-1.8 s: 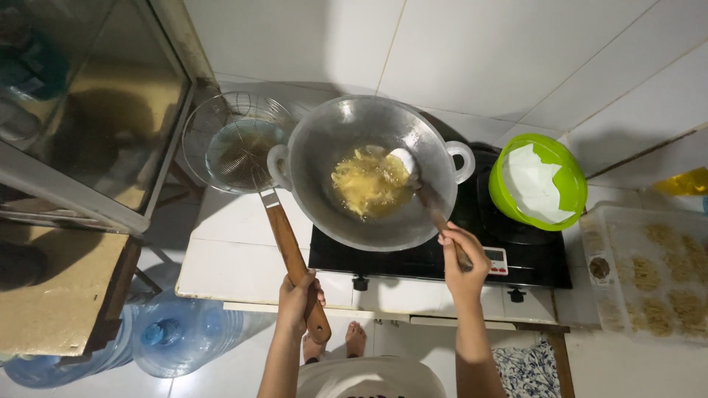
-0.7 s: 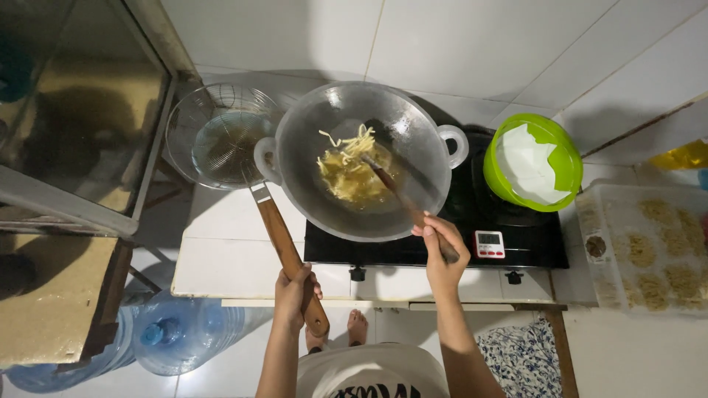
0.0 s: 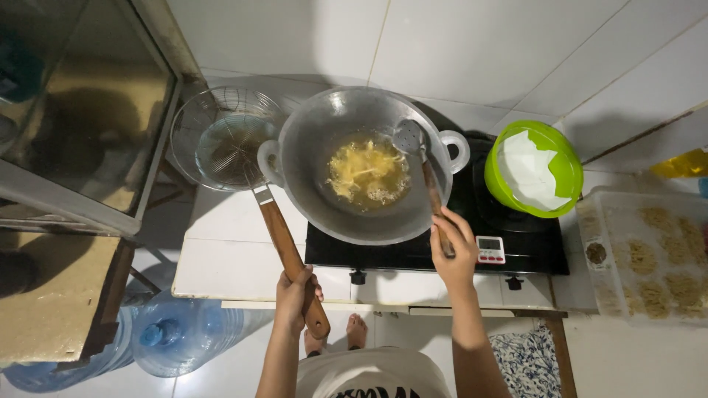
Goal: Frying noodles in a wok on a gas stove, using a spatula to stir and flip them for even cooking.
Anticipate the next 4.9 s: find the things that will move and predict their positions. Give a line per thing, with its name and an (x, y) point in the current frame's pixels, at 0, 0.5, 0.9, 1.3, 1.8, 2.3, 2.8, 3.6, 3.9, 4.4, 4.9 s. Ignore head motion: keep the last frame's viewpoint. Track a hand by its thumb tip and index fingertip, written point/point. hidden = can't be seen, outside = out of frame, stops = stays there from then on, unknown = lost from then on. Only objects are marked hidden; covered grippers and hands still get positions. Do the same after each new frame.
wooden-handled metal spatula: (428, 180) (398, 216) (395, 200) (432, 181) (400, 214) (394, 199) (422, 179) (399, 193) (428, 185) (398, 217) (398, 213)
bunch of yellow noodles: (362, 169) (346, 175) (350, 174) (357, 177) (352, 171) (351, 172) (357, 172) (354, 177) (361, 175) (349, 177) (351, 179)
right hand: (435, 227)/(434, 217) (435, 235)/(428, 230) (428, 242)/(424, 236) (440, 227)/(436, 219) (433, 234)/(427, 227) (423, 245)/(420, 237) (432, 216)/(430, 209) (422, 235)/(417, 229) (434, 228)/(431, 220) (428, 235)/(423, 231) (429, 231)/(424, 225)

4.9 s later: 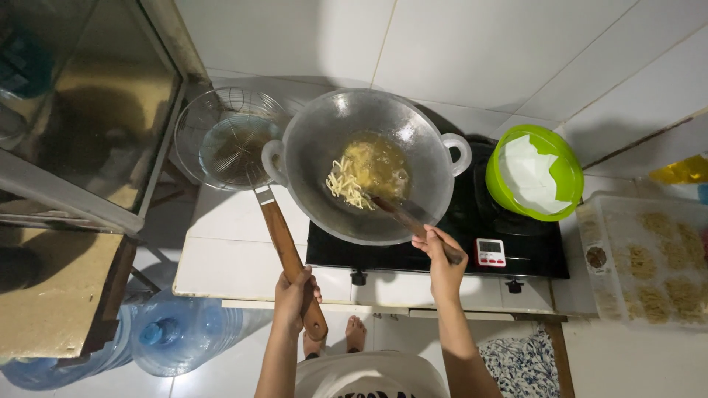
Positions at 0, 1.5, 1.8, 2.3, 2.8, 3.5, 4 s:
wooden-handled metal spatula: (399, 214) (396, 220) (404, 204) (433, 185) (393, 218) (381, 212) (419, 192)
bunch of yellow noodles: (353, 180) (338, 180) (354, 165) (352, 173) (345, 175) (357, 186) (361, 174)
right hand: (431, 232)/(425, 226) (436, 238)/(431, 232) (437, 239)/(433, 232) (440, 226)/(438, 217) (426, 235)/(420, 229) (418, 256)/(413, 250) (431, 239)/(431, 228)

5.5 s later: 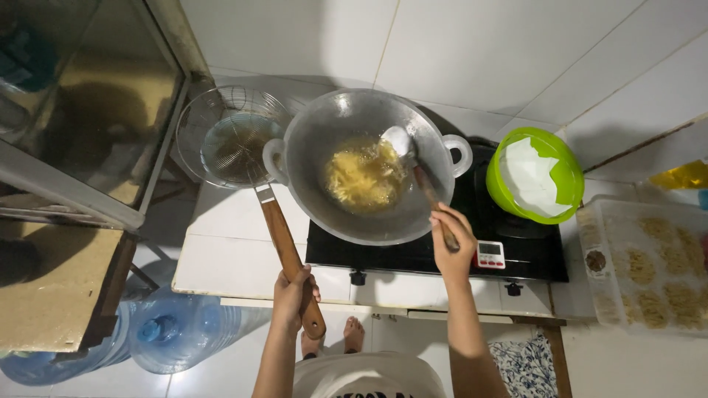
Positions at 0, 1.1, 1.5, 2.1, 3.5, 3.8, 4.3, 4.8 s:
wooden-handled metal spatula: (424, 182) (428, 193) (419, 216) (402, 207) (376, 202) (403, 189) (413, 213) (408, 206)
right hand: (434, 220)/(432, 213) (439, 235)/(437, 226) (447, 239)/(443, 235) (430, 248)/(427, 239) (400, 246)/(394, 238) (409, 234)/(407, 224) (443, 230)/(437, 222) (445, 234)/(437, 228)

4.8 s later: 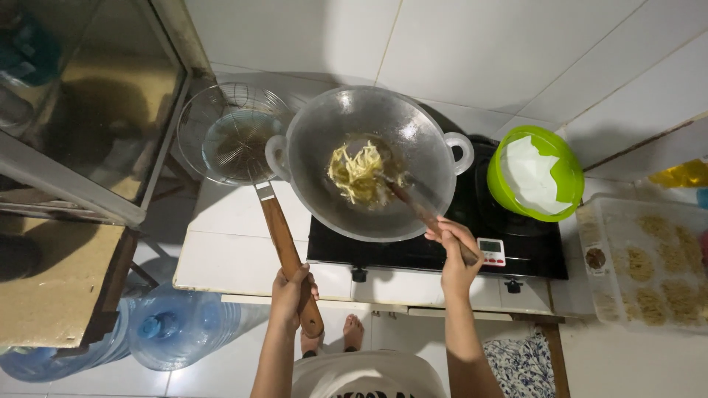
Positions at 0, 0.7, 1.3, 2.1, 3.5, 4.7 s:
wooden-handled metal spatula: (409, 203) (420, 196) (393, 192) (408, 216) (400, 212) (407, 217)
right hand: (446, 231)/(439, 225) (429, 224)/(427, 217) (422, 234)/(418, 226) (441, 239)/(433, 234) (433, 229)/(425, 227) (437, 241)/(427, 239)

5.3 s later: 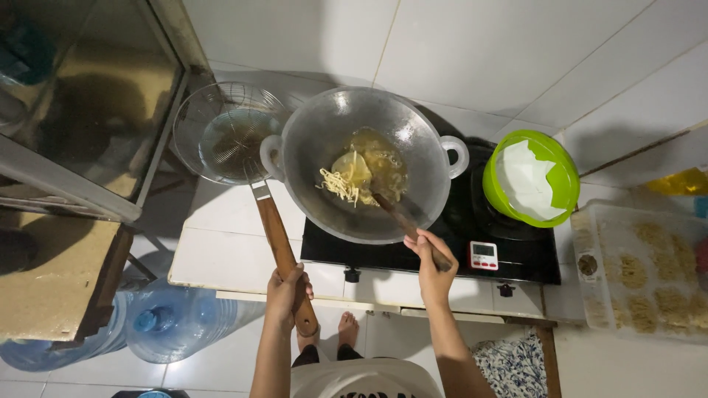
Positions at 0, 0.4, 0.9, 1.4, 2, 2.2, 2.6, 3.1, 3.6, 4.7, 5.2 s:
wooden-handled metal spatula: (393, 211) (374, 217) (402, 199) (416, 200) (402, 197) (414, 189) (414, 195) (398, 214) (421, 190) (411, 197) (410, 213)
bunch of yellow noodles: (346, 182) (347, 192) (364, 174) (355, 174) (360, 173) (360, 176) (357, 171) (345, 176) (356, 173) stops
right hand: (422, 238)/(417, 231) (405, 264)/(401, 254) (413, 243)/(411, 233) (434, 229)/(431, 224) (425, 238)/(423, 230) (428, 236)/(426, 226) (430, 228)/(428, 222) (432, 233)/(425, 229) (429, 232)/(427, 222) (427, 244)/(425, 235) (431, 241)/(427, 235)

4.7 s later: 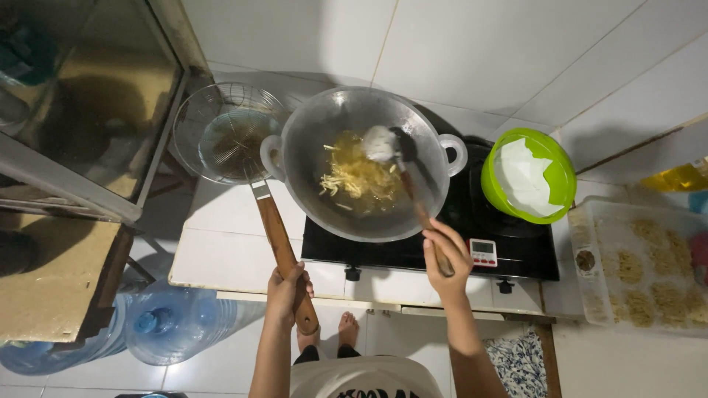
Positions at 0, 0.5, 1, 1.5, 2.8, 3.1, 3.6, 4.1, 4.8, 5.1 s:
wooden-handled metal spatula: (412, 193) (410, 209) (398, 212) (426, 190) (429, 194) (408, 218) (389, 205) (419, 186) (387, 200) (418, 193)
right hand: (428, 240)/(426, 230) (432, 237)/(427, 232) (429, 242)/(423, 235) (433, 234)/(430, 225) (434, 238)/(431, 229) (433, 239)/(428, 233) (417, 251)/(411, 244) (424, 225)/(421, 218) (415, 245)/(408, 239) (426, 238)/(424, 230)

